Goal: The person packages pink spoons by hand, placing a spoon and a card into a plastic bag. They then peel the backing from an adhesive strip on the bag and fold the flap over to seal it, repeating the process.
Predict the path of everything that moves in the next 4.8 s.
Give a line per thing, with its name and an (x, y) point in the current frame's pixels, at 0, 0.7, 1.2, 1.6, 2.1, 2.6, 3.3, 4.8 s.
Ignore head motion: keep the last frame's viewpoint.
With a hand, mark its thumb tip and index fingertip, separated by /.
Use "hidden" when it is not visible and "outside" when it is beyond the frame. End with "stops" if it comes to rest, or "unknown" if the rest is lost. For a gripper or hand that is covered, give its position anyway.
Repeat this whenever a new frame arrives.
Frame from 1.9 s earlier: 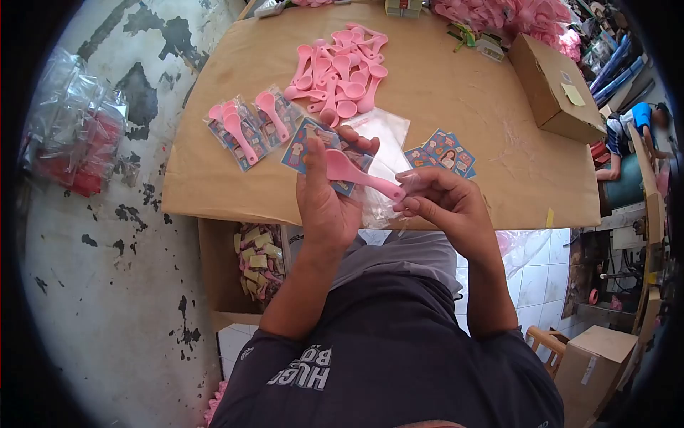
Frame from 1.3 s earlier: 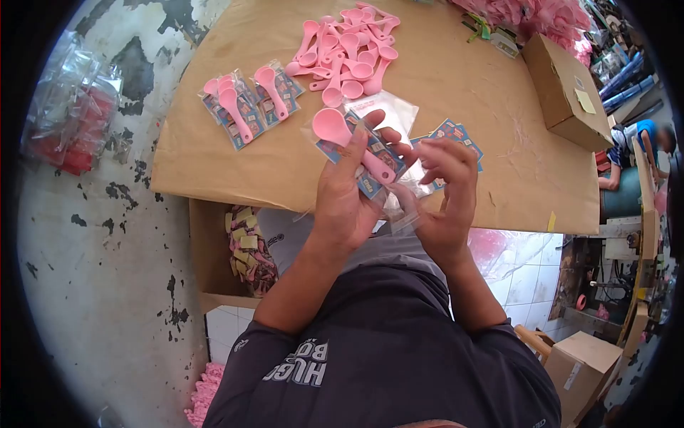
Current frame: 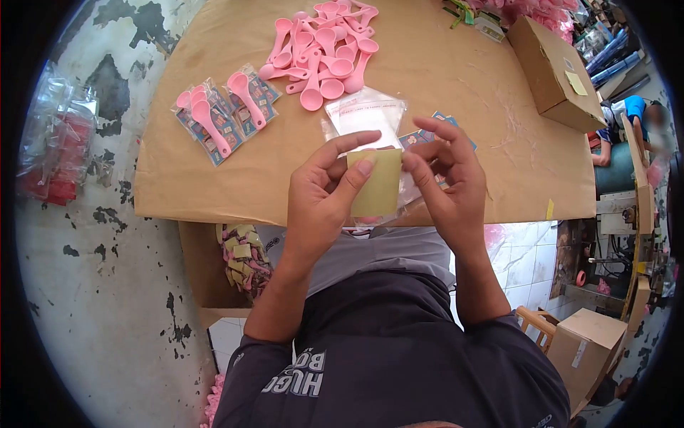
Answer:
clear bag with printed card: (374, 184) (393, 199) (374, 183) (378, 178) (402, 174) (396, 183) (361, 139) (218, 113)
left hand: (371, 158)/(373, 126) (397, 188)/(400, 126) (366, 156)/(369, 139) (359, 154)/(367, 136) (337, 154)/(331, 111) (357, 169)/(368, 161) (319, 164)/(315, 132) (345, 170)/(362, 173)
right hand: (405, 160)/(415, 122) (424, 136)/(426, 122) (504, 134)/(501, 133) (407, 150)/(403, 142) (432, 139)/(416, 135) (438, 148)/(425, 153) (390, 160)/(400, 117) (402, 191)/(406, 166)

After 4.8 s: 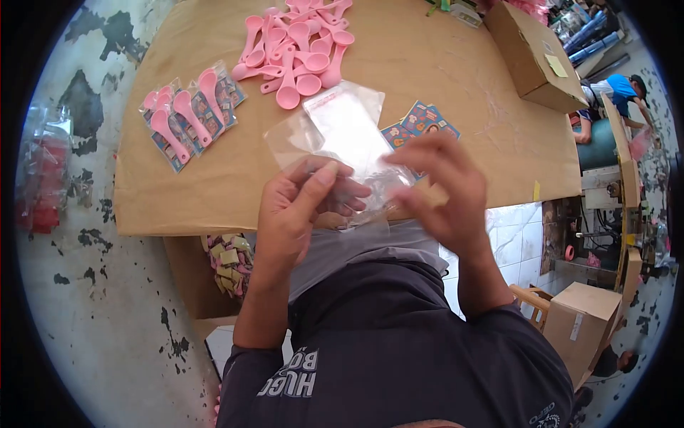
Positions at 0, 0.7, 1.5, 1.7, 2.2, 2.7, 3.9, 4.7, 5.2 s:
clear plastic bag: (318, 169) (281, 191) (299, 141) (308, 140) (329, 133) (342, 137) (352, 131) (347, 134) (345, 148)
blue printed card with yellow back: (425, 122) (426, 125) (383, 131) (392, 130) (431, 125) (412, 128) (387, 131) (378, 131) (387, 118)
left hand: (330, 169)/(348, 171) (271, 184)/(282, 168) (302, 130)/(307, 111) (316, 125)/(319, 106) (331, 116)/(337, 96) (343, 119)/(353, 98) (338, 125)/(372, 109) (356, 134)/(382, 123) (374, 147)/(390, 131)
right hand: (392, 188)/(394, 161) (442, 121)/(452, 126) (399, 142)/(399, 131) (406, 139)/(406, 127) (449, 141)/(454, 122) (430, 161)/(417, 132) (411, 155)/(403, 128) (410, 154)/(396, 125) (403, 134)/(394, 104)

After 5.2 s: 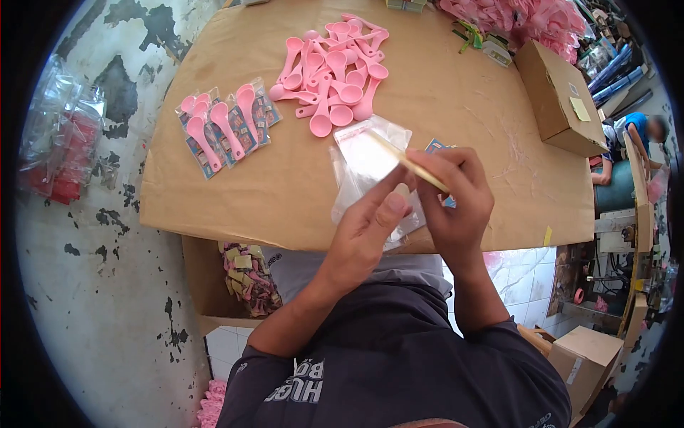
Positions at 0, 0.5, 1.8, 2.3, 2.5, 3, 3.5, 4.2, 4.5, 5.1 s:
clear plastic bag: (369, 184) (343, 188) (380, 199) (368, 200) (362, 203) (344, 198) (292, 185) (271, 201) (266, 205) (264, 190)
blue printed card with yellow back: (409, 164) (391, 186) (386, 200) (356, 197) (359, 203) (332, 192) (279, 175) (258, 194) (254, 198) (247, 184)
pink plastic spoon: hidden hidden hidden hidden hidden hidden hidden hidden (376, 56) (454, 94)
left hand: (394, 188)/(412, 171) (348, 161)/(357, 126) (350, 174)/(361, 127) (345, 184)/(348, 123) (322, 167)/(316, 112) (312, 175)/(304, 112) (244, 140)/(261, 125) (225, 168)/(243, 147) (222, 173)/(239, 152) (215, 162)/(231, 138)
right hand: (423, 177)/(417, 150) (403, 200)/(391, 195) (393, 199)/(412, 202) (384, 201)/(405, 193) (377, 207)/(384, 199) (361, 204)/(384, 198) (392, 229)/(390, 219) (366, 30)/(359, 23) (374, 52)/(369, 41) (470, 94)/(469, 96)

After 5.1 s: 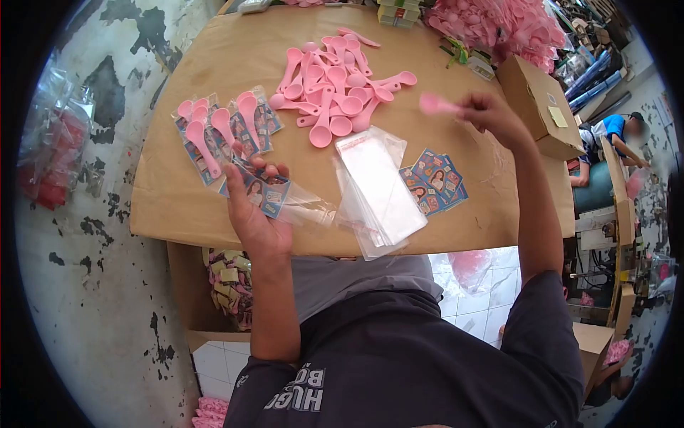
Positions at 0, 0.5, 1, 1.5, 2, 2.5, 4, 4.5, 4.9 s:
clear plastic bag: (273, 195) (257, 165) (301, 171) (337, 190) (333, 190) (395, 198) (393, 229) (397, 210) (404, 212)
blue printed card with yellow back: (255, 188) (241, 163) (283, 164) (329, 183) (326, 183) (377, 190) (393, 229) (397, 208) (404, 212)
pink plastic spoon: (445, 107) (373, 188) (329, 190) (321, 171) (321, 175) (376, 187) hidden (404, 176) (406, 183)
left hand: (225, 165)/(239, 142) (197, 153)/(214, 118) (235, 156)/(262, 118) (311, 152)/(326, 126) (307, 149)/(329, 134) (335, 157)/(368, 145) (401, 203)/(387, 159) (387, 179)/(388, 163) (382, 189)/(383, 167)
right hand: (460, 107)/(458, 108) (398, 197)/(396, 189) (379, 202)/(367, 177) (361, 206)/(383, 183) (415, 219)/(403, 212) (398, 205)/(393, 180) (483, 132)/(489, 127) (422, 182)/(413, 175) (425, 178)/(416, 173)

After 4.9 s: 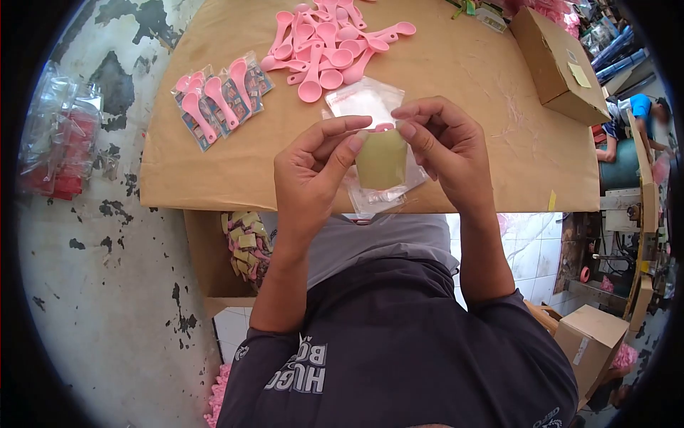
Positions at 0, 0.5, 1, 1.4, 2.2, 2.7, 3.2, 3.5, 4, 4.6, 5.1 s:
clear plastic bag: (382, 159) (377, 172) (383, 157) (323, 107) (215, 97) (210, 104) stops
blue printed card with yellow back: (382, 159) (376, 172) (383, 157) (319, 110) (216, 99) (210, 107) stops
pink plastic spoon: (385, 127) (378, 134) (345, 114) (322, 101) (215, 87) (211, 100) stops
clear plastic bag: hidden hidden hidden hidden (358, 129) (357, 137) (336, 132) (326, 145) (278, 138) (304, 118) (261, 131)
left hand: (359, 135)/(362, 113) (337, 143)/(342, 135) (358, 136)/(344, 92) (306, 115)/(309, 90) (241, 122)/(242, 91) (325, 132)/(333, 139) (350, 133)/(347, 135) (335, 133)/(333, 133) (277, 131)/(276, 117) (299, 115)/(294, 102) (259, 130)/(257, 115)
right hand: (409, 122)/(400, 118) (415, 135)/(402, 138) (401, 138)/(420, 97) (401, 134)/(414, 98) (375, 156)/(379, 143) (389, 149)/(386, 133) (386, 150)/(397, 117) (376, 144)/(384, 110) (371, 146)/(372, 123) (358, 130)/(363, 99) (402, 134)/(410, 106)

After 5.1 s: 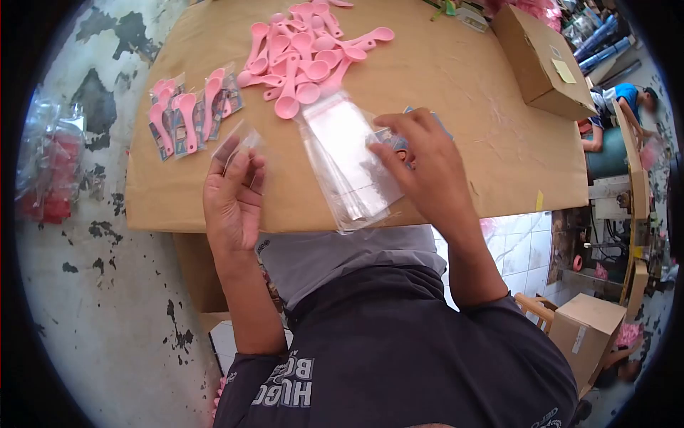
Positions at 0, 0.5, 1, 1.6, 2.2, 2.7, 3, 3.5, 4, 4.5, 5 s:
clear plastic bag: (239, 152) (265, 149) (277, 152) (298, 147) (332, 156) (307, 187) (307, 203) (277, 178) (248, 177) stops
blue printed card with yellow back: (422, 124) (424, 132) (463, 109) (356, 170) (329, 162) (291, 190) (288, 206) (263, 176) (233, 178) stops
left hand: (236, 153)/(234, 136) (263, 151)/(259, 132) (271, 149)/(273, 129) (296, 150)/(291, 127) (333, 167)/(325, 141) (276, 174)/(250, 117) (251, 180)/(228, 121) (248, 154)/(256, 120) (203, 160)/(218, 138) (209, 157)/(228, 137) (216, 156)/(238, 136)
right hand: (381, 149)/(389, 119) (430, 142)/(446, 126) (465, 115)/(467, 111) (368, 182)/(366, 175) (363, 183)/(365, 169) (324, 192)/(327, 187) (310, 208)/(321, 206) (328, 216)/(334, 203) (344, 12)/(341, 2) (343, 3)/(350, 1) (354, 9)/(366, 8)

